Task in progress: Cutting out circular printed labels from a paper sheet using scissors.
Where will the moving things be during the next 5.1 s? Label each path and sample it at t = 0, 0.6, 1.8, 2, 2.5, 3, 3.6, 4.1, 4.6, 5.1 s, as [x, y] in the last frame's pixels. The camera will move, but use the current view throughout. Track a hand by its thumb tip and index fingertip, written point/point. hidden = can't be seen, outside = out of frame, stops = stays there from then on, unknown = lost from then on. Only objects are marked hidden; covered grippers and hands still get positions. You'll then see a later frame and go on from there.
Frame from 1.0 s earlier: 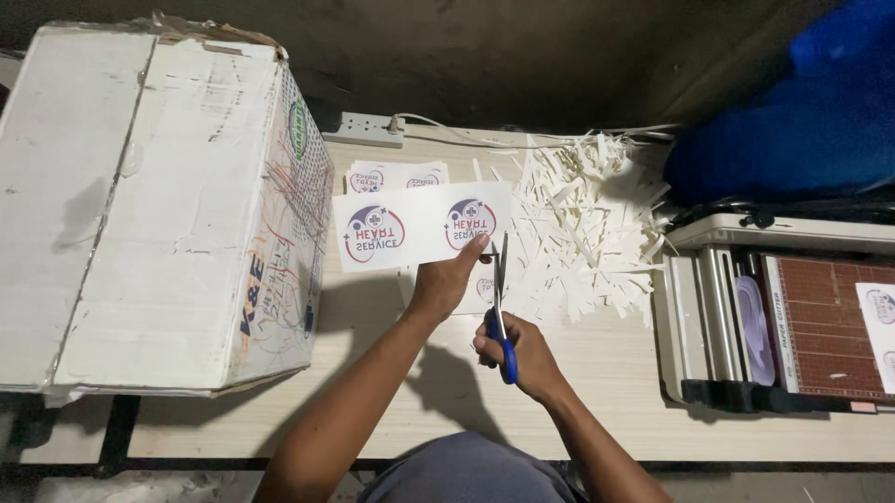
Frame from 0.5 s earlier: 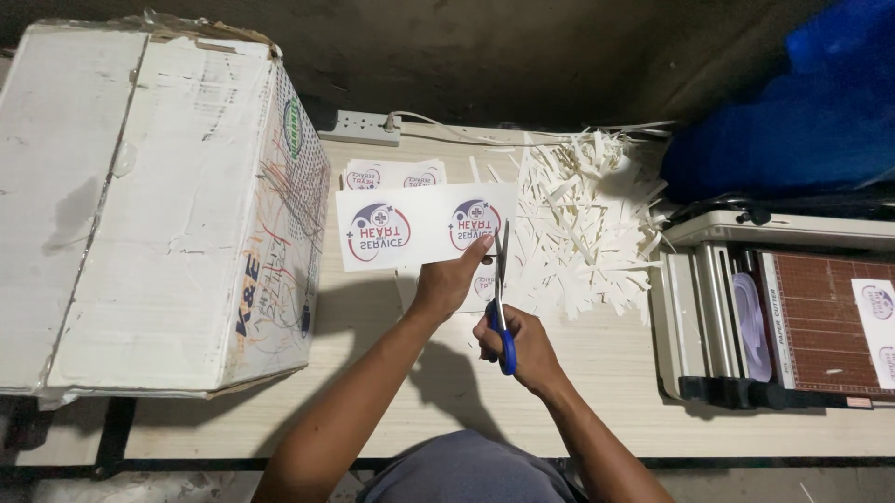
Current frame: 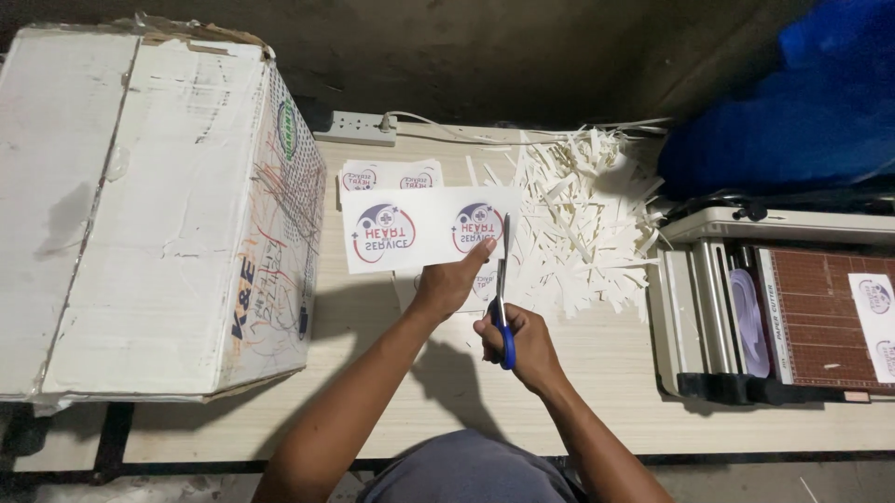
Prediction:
blue-handled scissors: [501, 298] [513, 284] [494, 309] [489, 308] [493, 302] [496, 299] [502, 289] [508, 281] [514, 275] [527, 260]
white paper strip with two round logos: [429, 228] [447, 237] [453, 185] [457, 185] [464, 189] [469, 196] [480, 210] [486, 221] [492, 227] [500, 239]
left hand: [490, 243]/[485, 250] [504, 259]/[497, 255] [466, 232]/[458, 212] [467, 232]/[459, 210] [473, 235]/[466, 210] [479, 244]/[470, 222] [485, 256]/[480, 232] [489, 266]/[484, 247] [493, 274]/[490, 257] [502, 286]/[496, 263]
right hand: [475, 323]/[486, 333] [488, 309]/[497, 324] [472, 338]/[475, 334] [466, 339]/[471, 337] [471, 329]/[477, 338] [472, 325]/[482, 335] [478, 314]/[484, 321] [482, 308]/[489, 318] [487, 299]/[495, 315] [498, 284]/[494, 289]

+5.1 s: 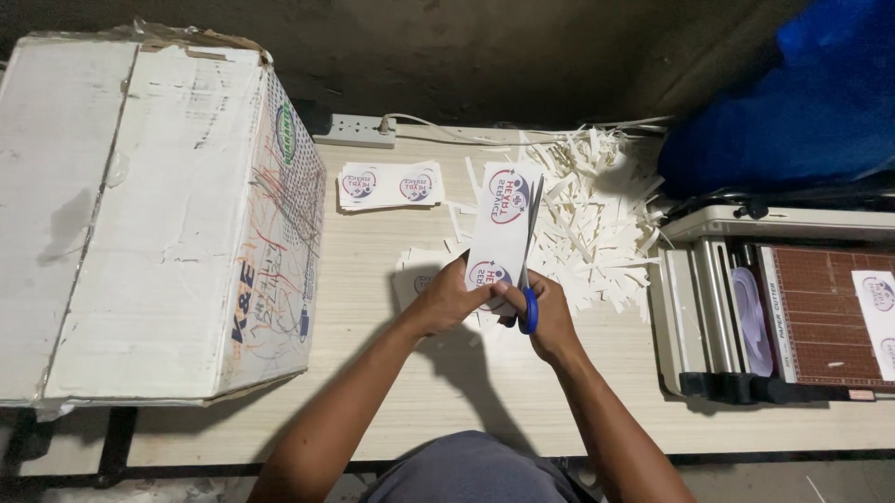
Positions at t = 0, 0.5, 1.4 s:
blue-handled scissors: [527, 260] [529, 260] [575, 256]
white paper strip with two round logos: [499, 239] [503, 245] [485, 274]
left hand: [502, 286]/[496, 263] [503, 289]/[499, 270] [443, 281]/[444, 270]
right hand: [498, 284]/[494, 289] [501, 283]/[498, 288] [540, 281]/[545, 282]

